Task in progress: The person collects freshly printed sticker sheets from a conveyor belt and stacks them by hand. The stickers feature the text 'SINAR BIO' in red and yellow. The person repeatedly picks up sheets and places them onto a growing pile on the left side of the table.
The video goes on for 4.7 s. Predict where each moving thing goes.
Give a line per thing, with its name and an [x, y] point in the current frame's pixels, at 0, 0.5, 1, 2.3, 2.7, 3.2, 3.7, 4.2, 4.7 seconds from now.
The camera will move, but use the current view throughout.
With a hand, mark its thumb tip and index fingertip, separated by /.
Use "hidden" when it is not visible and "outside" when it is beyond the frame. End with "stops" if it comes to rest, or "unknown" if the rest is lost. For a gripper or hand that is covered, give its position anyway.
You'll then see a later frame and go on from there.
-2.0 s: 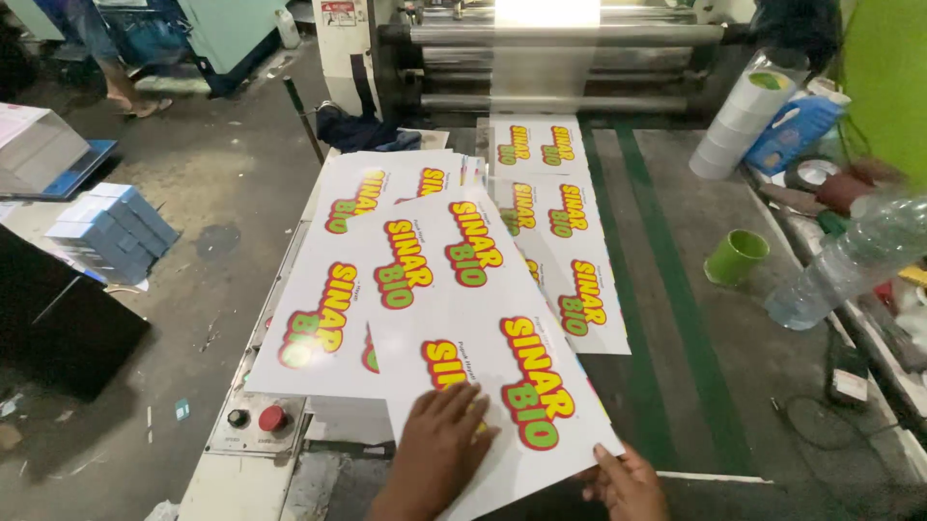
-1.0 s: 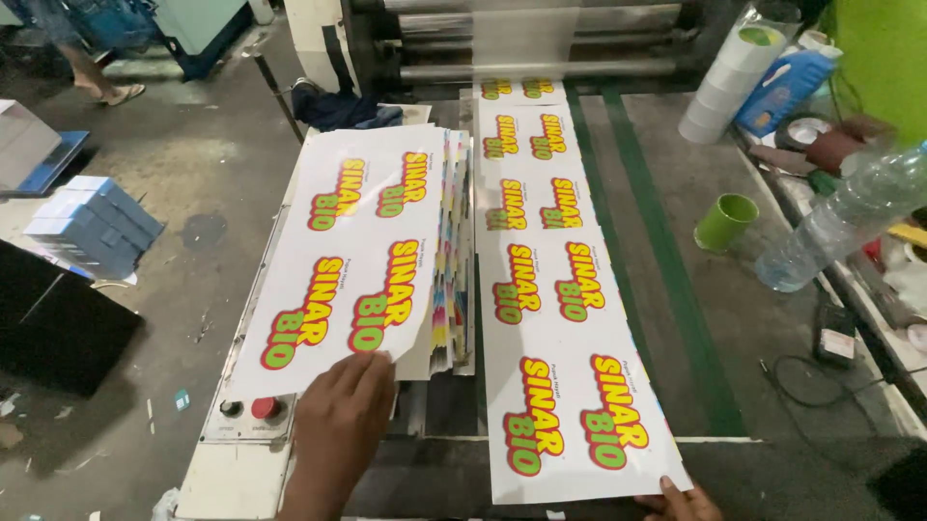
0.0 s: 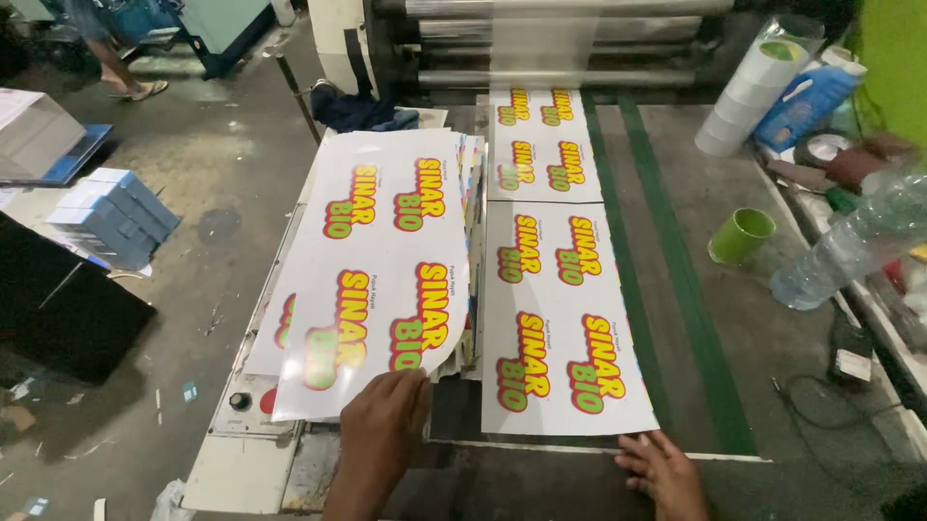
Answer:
SINAR BIO sticker sheet: [558, 307] [540, 145] stops
SINAR BIO sticker sheet: [377, 268] [440, 315] [496, 333] [584, 356] [564, 327] [540, 122] stops
SINAR BIO sticker sheet: hidden [338, 266] [338, 266] [377, 243] [371, 251] [360, 273] [431, 326] [512, 338] [582, 349]
SINAR BIO sticker sheet: hidden hidden hidden hidden hidden hidden [303, 276] [303, 276] [366, 252]
left hand: [427, 388]/[421, 376] [538, 459]/[531, 425] [468, 404]/[461, 384] [384, 359]/[379, 349] [411, 379]/[404, 373] [425, 391]/[420, 381] [538, 456]/[531, 435] [425, 389]/[416, 367] [395, 392]/[388, 372]
right hand: [646, 440]/[641, 435] [562, 441]/[546, 423] [610, 443]/[602, 441] [663, 499]/[663, 483] [638, 467]/[635, 460] [631, 434]/[627, 428] [552, 439]/[540, 429] [624, 453]/[615, 446] [665, 486]/[662, 474]

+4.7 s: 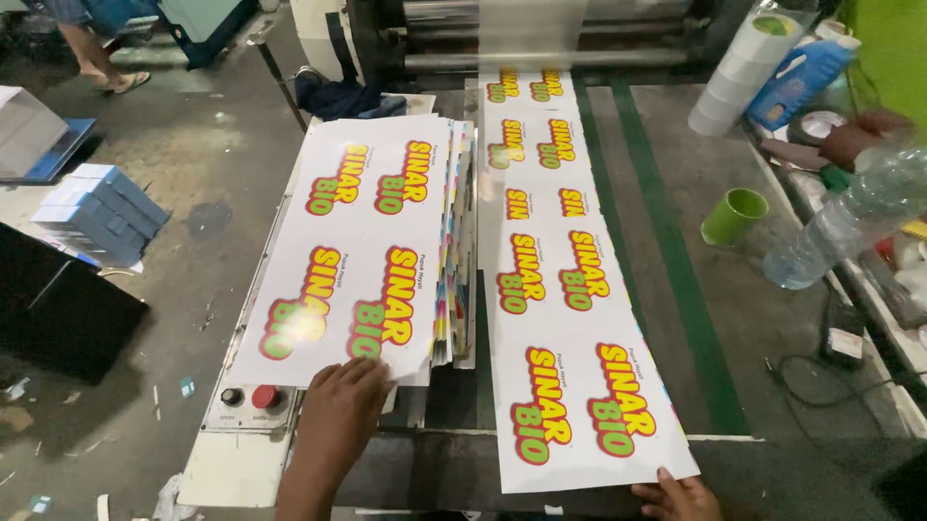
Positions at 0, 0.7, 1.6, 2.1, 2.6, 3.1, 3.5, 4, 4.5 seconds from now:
SINAR BIO sticker sheet: [577, 340] [569, 346] [537, 164] stops
SINAR BIO sticker sheet: [355, 246] [366, 259] [374, 293] [437, 328] [536, 329] [581, 345] [575, 351] [547, 330] [519, 156]
SINAR BIO sticker sheet: hidden hidden [271, 324] [271, 324] [271, 324] [349, 253] [355, 256] [362, 262] [360, 269]
left hand: [388, 388]/[381, 367] [407, 384]/[400, 375] [453, 408]/[450, 395] [547, 463]/[538, 436] [407, 382]/[392, 358] [378, 390]/[374, 376] [388, 386]/[383, 369] [402, 390]/[397, 381] [416, 399]/[410, 385]
right hand: [662, 472]/[659, 460] [649, 483]/[652, 468] [611, 434]/[606, 424] [567, 429]/[561, 437] [631, 449]/[623, 443] [656, 478]/[656, 462] [649, 486]/[652, 470] [631, 461]/[625, 452] [623, 434]/[619, 428]

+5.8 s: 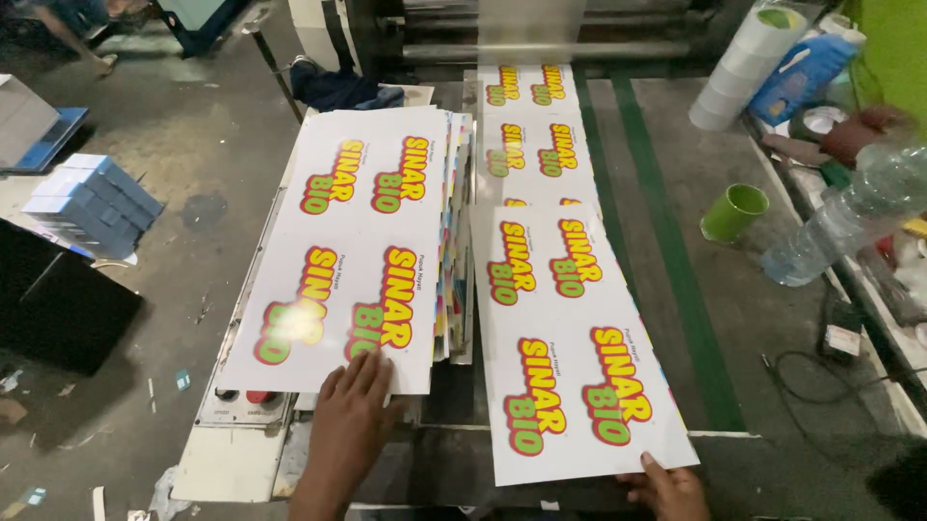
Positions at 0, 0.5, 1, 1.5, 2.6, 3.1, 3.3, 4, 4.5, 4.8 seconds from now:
SINAR BIO sticker sheet: [568, 336] [578, 346] [559, 339] [535, 297] [519, 157] stops
SINAR BIO sticker sheet: [352, 243] [347, 248] [359, 252] [347, 262] [470, 331] [570, 337] [571, 343] [562, 350] [532, 310] [494, 131]
SINAR BIO sticker sheet: hidden hidden hidden hidden [334, 253] [334, 253] [346, 251] [353, 272] [331, 291] [336, 309]
left hand: [401, 403]/[384, 361] [376, 371]/[372, 350] [406, 386]/[399, 372] [405, 386]/[399, 374] [450, 402]/[440, 378] [390, 402]/[377, 373] [386, 400]/[377, 379] [397, 395]/[390, 380] [404, 390]/[396, 378] [430, 404]/[422, 392]
right hand: [647, 457]/[641, 448] [647, 479]/[647, 464] [628, 474]/[629, 461] [615, 416]/[609, 413] [595, 442]/[587, 432] [651, 472]/[648, 460] [651, 481]/[650, 468] [637, 487]/[636, 474] [620, 425]/[614, 424] [602, 438]/[595, 427]

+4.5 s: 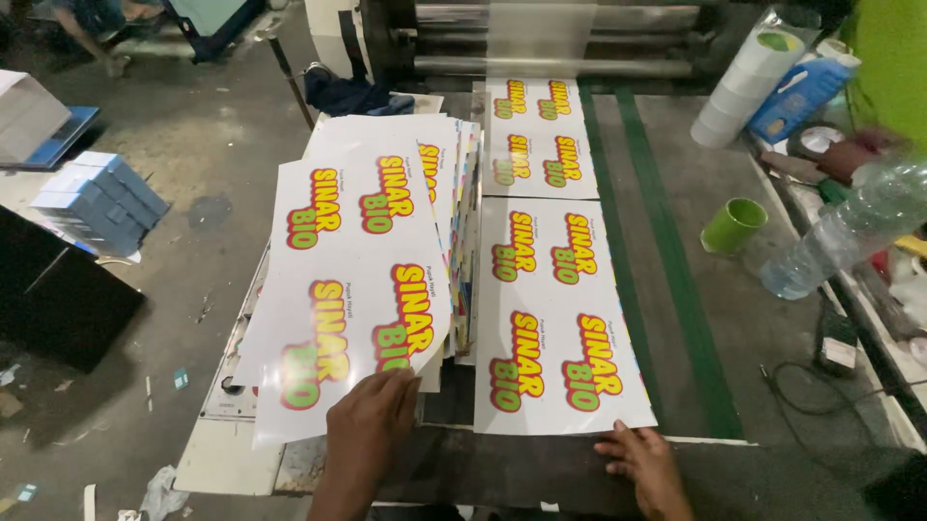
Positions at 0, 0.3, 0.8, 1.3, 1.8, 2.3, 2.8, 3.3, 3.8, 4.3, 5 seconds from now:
SINAR BIO sticker sheet: [553, 304] [530, 130] stops
SINAR BIO sticker sheet: [355, 282] [365, 298] [448, 321] [524, 341] [578, 354] [574, 350] [539, 317] [517, 120] stops
SINAR BIO sticker sheet: [406, 137] [406, 137] [406, 137] [406, 137] [371, 244] [374, 248] [353, 262] [362, 276] [437, 327] [533, 327] [578, 352]
SINAR BIO sticker sheet: hidden hidden hidden hidden hidden hidden hidden [268, 324] [268, 324] [268, 324] [354, 253]
left hand: [415, 385]/[407, 374] [440, 400]/[433, 387] [547, 464]/[536, 428] [412, 396]/[398, 360] [382, 374]/[379, 359] [408, 383]/[403, 367] [414, 387]/[409, 375] [437, 394]/[433, 380] [550, 471]/[539, 439] [408, 378]/[390, 352] [378, 365]/[373, 352]
right hand: [622, 429]/[616, 428] [605, 442]/[597, 431] [557, 424]/[550, 407] [624, 450]/[622, 441] [653, 480]/[664, 469] [643, 484]/[654, 466] [617, 446]/[614, 439] [605, 434]/[601, 427] [564, 439]/[553, 428] [618, 459]/[613, 447] [643, 493]/[652, 475]

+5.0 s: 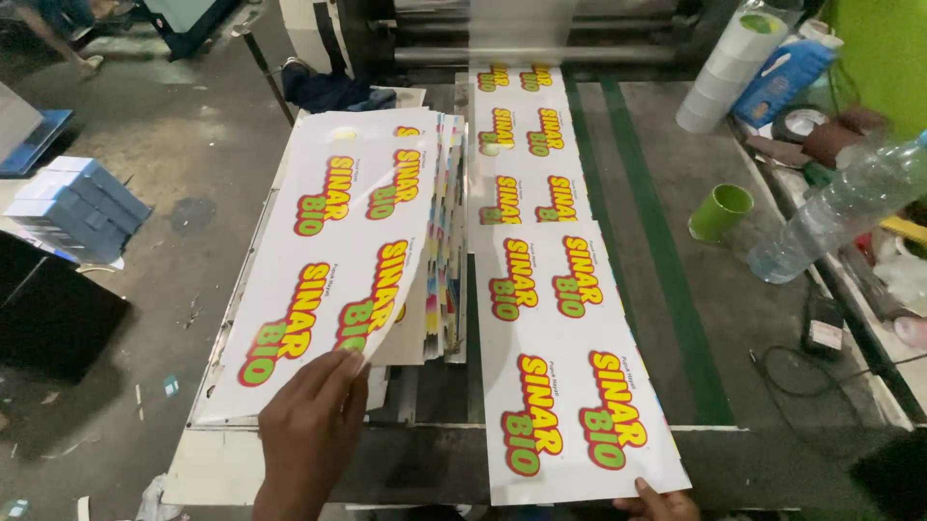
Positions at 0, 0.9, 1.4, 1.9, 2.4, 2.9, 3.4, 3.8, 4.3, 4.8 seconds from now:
SINAR BIO sticker sheet: [566, 349] [522, 313] [511, 154] stops
SINAR BIO sticker sheet: [333, 258] [339, 290] [366, 307] [431, 325] [539, 321] [578, 346] [565, 347] [544, 323] [510, 133] [510, 133]
SINAR BIO sticker sheet: hidden [333, 139] [333, 139] [333, 139] [333, 139] [343, 241] [353, 249] [348, 252] [345, 268] [421, 319]
left hand: [363, 371]/[357, 358] [401, 394]/[395, 384] [454, 406]/[446, 397] [510, 452]/[498, 417] [401, 396]/[375, 354] [364, 360]/[360, 352] [401, 385]/[395, 373] [403, 386]/[396, 377] [409, 391]/[403, 381] [530, 458]/[524, 440]
right hand: [638, 481]/[646, 463] [607, 428]/[605, 424] [580, 434]/[574, 421] [555, 433]/[547, 423] [635, 451]/[630, 440] [650, 478]/[657, 461] [638, 481]/[642, 463] [612, 455]/[610, 447] [609, 432]/[607, 423] [552, 427]/[543, 431]

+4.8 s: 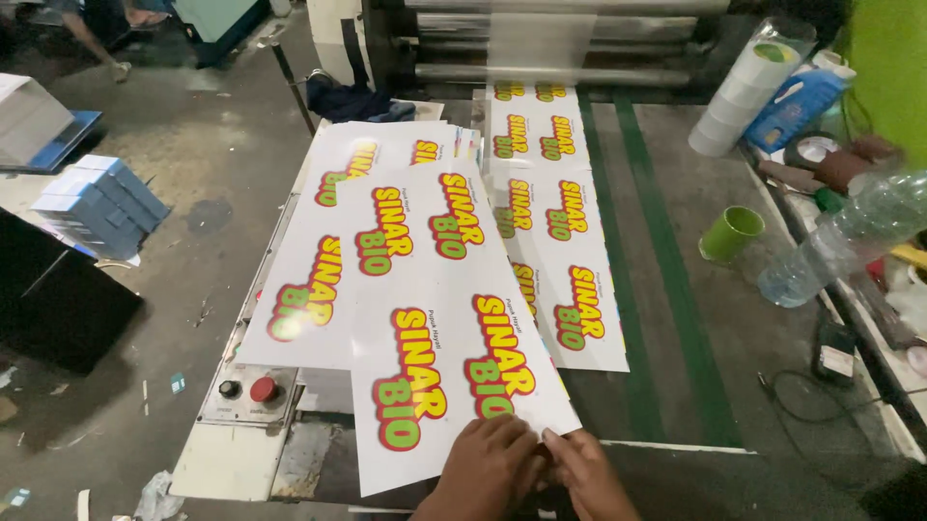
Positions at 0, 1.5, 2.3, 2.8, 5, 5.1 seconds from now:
SINAR BIO sticker sheet: [435, 318] [567, 355] [554, 307] [537, 148] stops
SINAR BIO sticker sheet: [304, 253] [360, 245] [363, 251] [404, 277] hidden [558, 340]
SINAR BIO sticker sheet: hidden hidden hidden [303, 335] [368, 277] [370, 281]
left hand: [534, 462]/[529, 444] [398, 374]/[390, 366] [371, 346]/[365, 337] [489, 401]/[487, 383] [383, 391]/[379, 370] [385, 394]/[380, 371]
right hand: [554, 436]/[544, 439] [646, 499]/[646, 484] [626, 434]/[618, 435] [565, 423]/[555, 406] unknown

